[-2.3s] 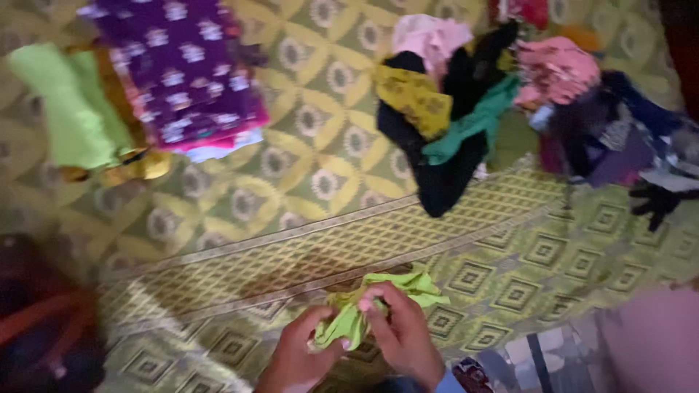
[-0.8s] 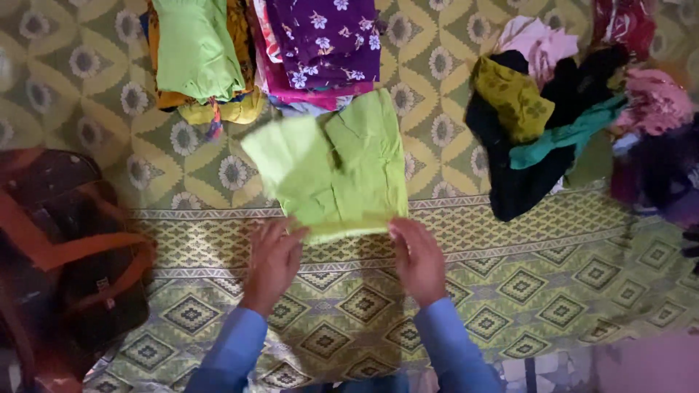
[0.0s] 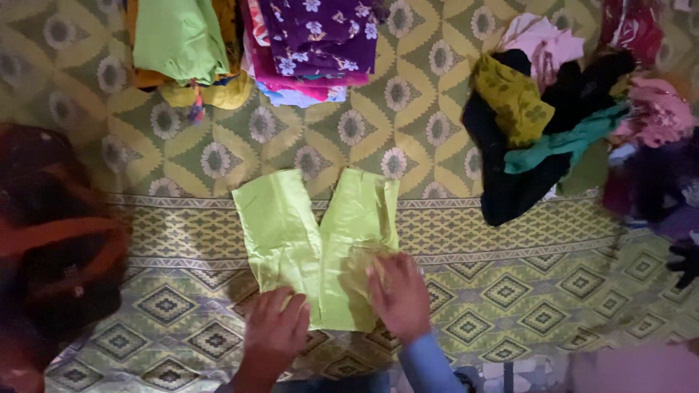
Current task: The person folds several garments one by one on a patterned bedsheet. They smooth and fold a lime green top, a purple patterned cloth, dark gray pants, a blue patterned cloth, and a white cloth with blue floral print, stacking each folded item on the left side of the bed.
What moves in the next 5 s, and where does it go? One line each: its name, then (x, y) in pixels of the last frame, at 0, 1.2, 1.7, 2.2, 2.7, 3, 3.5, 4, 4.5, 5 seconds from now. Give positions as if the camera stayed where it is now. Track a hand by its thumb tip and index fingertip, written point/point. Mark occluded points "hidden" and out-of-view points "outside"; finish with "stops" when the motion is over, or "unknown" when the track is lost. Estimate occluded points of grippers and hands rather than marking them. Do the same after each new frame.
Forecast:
lime green shorts: (322, 253) (346, 251) (355, 253) (356, 240) (356, 247) (386, 239) (388, 239) (387, 241) (388, 240) (382, 247)
left hand: (310, 317)/(305, 298) (325, 282)/(312, 278) (317, 318)/(308, 325) (327, 324)/(318, 324) (364, 334)/(354, 333) (399, 333)/(395, 328) (374, 336)/(378, 315) (369, 322)/(350, 300) (353, 324)/(346, 301) (344, 328)/(339, 320)
right hand: (370, 274)/(380, 256) (424, 190)/(448, 173) (352, 197)/(357, 190) (242, 213)/(265, 196) (336, 179)/(334, 177) (436, 183)/(436, 186) (441, 193)/(445, 189) (400, 310)/(418, 287) (394, 335)/(395, 317) (378, 346)/(374, 325)

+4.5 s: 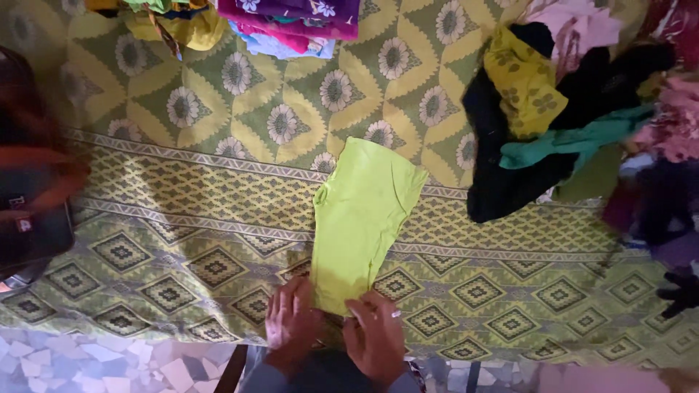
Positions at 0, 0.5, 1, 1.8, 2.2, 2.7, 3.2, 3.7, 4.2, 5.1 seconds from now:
lime green shorts: (360, 222) (356, 227) (343, 225) (330, 210) (325, 211) (366, 200) (377, 209) (370, 211) (372, 202) (363, 204)
left hand: (311, 302)/(305, 278) (304, 304)/(301, 295) (300, 291)/(296, 291) (259, 186)/(243, 188) (258, 198)/(246, 192) (404, 230)/(395, 207) (398, 260)/(368, 210) (337, 250)/(339, 225) (366, 219)/(361, 192) (353, 205)/(316, 186)
right hand: (349, 321)/(351, 303) (331, 329)/(331, 307) (374, 188)/(410, 157) (387, 207)/(414, 183) (349, 222)/(347, 185) (444, 222)/(403, 215) (411, 220)/(407, 211) (405, 216)/(408, 205) (376, 226)/(375, 193) (383, 210)/(392, 175)

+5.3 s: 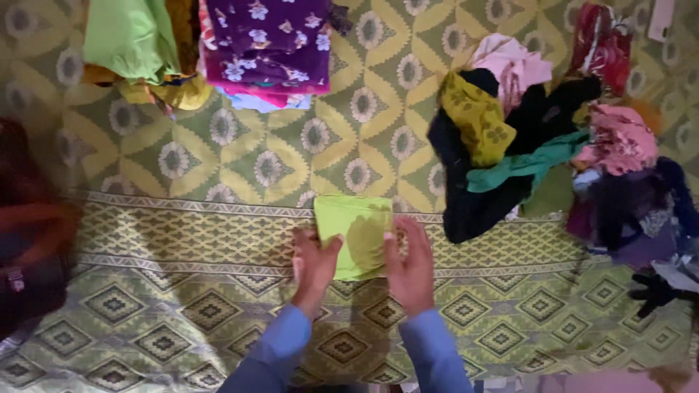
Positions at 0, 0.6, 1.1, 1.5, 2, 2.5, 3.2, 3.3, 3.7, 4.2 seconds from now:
lime green shorts: (354, 237) (236, 260) (237, 257) (89, 168) outside outside outside (164, 12) hidden hidden
left hand: (339, 238)/(314, 228) (293, 299)/(279, 252) (245, 267)/(216, 232) (182, 216)/(174, 148) (114, 50)/(80, 52) (213, 32)/outside (229, 39)/outside (232, 42)/outside (276, 219)/(275, 199) (533, 333)/(535, 327)
right hand: (386, 239)/(394, 216) (310, 246)/(300, 242) (286, 258)/(294, 254) (178, 191)/(163, 155) outside (175, 192)/(170, 184) (241, 258)/(246, 252) (266, 273)/(272, 267) (395, 298)/(398, 294) (595, 292)/(583, 293)

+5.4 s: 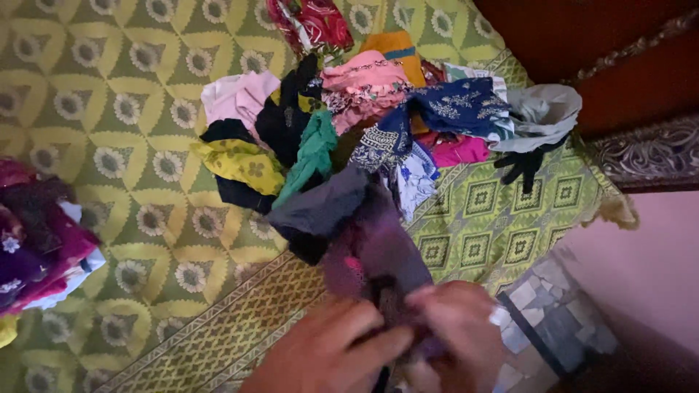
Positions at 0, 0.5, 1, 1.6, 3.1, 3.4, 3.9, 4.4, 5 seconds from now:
purple patterned top with pink trim: (380, 267) (350, 295) outside outside (240, 359) (244, 359) (241, 369) (212, 343) (223, 343)
dark gray pants: (322, 204) (308, 183) stops
left hand: (376, 370)/(402, 337) (288, 332)/(288, 311) outside outside (125, 341)/(113, 359) (142, 336)/(122, 354) (142, 344)/(139, 345) (92, 332)/(69, 338) outside/(260, 381)
right hand: (405, 322)/(435, 295) (414, 331)/(442, 330) (411, 350)/(385, 344) (186, 330)/(128, 318) (237, 252)/(259, 232) (243, 249)/(262, 238) (249, 260)/(257, 247) (227, 221)/(233, 210) (337, 355)/(347, 334)

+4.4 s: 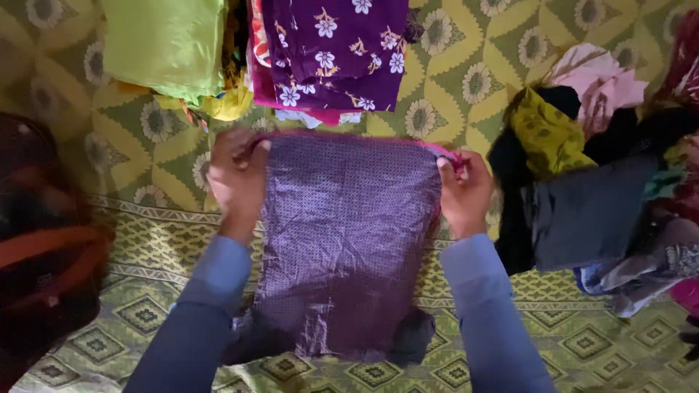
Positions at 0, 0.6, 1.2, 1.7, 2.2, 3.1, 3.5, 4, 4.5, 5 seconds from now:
purple patterned top with pink trim: (341, 246) (341, 250) (349, 250) (353, 259) (347, 255) (352, 253) (340, 258) (331, 251) (326, 255) (335, 267)
left hand: (263, 146)/(245, 134) (363, 334)/(358, 311) (410, 376)/(407, 335) (377, 312)/(366, 287) (379, 306)/(376, 303) (407, 371)/(411, 338) (359, 367)/(359, 347) (248, 343)/(243, 333) (264, 331)/(271, 326) (305, 352)/(301, 327)
right hand: (441, 162)/(454, 158) (412, 337)/(428, 327) (465, 344)/(466, 339) (416, 362)/(428, 337) (424, 333)/(442, 301) (438, 174)/(449, 171) (389, 296)/(396, 284) (323, 349)/(322, 338) outside (366, 372)/(373, 361)

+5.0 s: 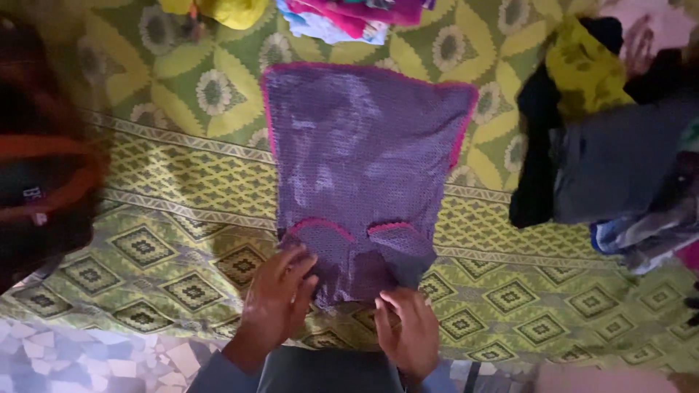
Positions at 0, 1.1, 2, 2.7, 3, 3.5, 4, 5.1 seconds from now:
purple patterned top with pink trim: (358, 186) (365, 181) (352, 188) (344, 220) (351, 198) (352, 176) (351, 158) (361, 164)
left hand: (316, 281)/(312, 256) (362, 255)/(359, 231) (292, 301)/(310, 276) (277, 319)/(283, 302) (285, 207)/(285, 218) (289, 129)/(285, 131) (346, 166)/(334, 125) (367, 160)/(334, 115)
right hand: (378, 306)/(386, 294) (377, 251)/(379, 241) (393, 302)/(384, 277) (397, 326)/(385, 307) (422, 221)/(423, 221) (429, 144)/(426, 148) (359, 171)/(373, 135) (418, 188)/(458, 165)

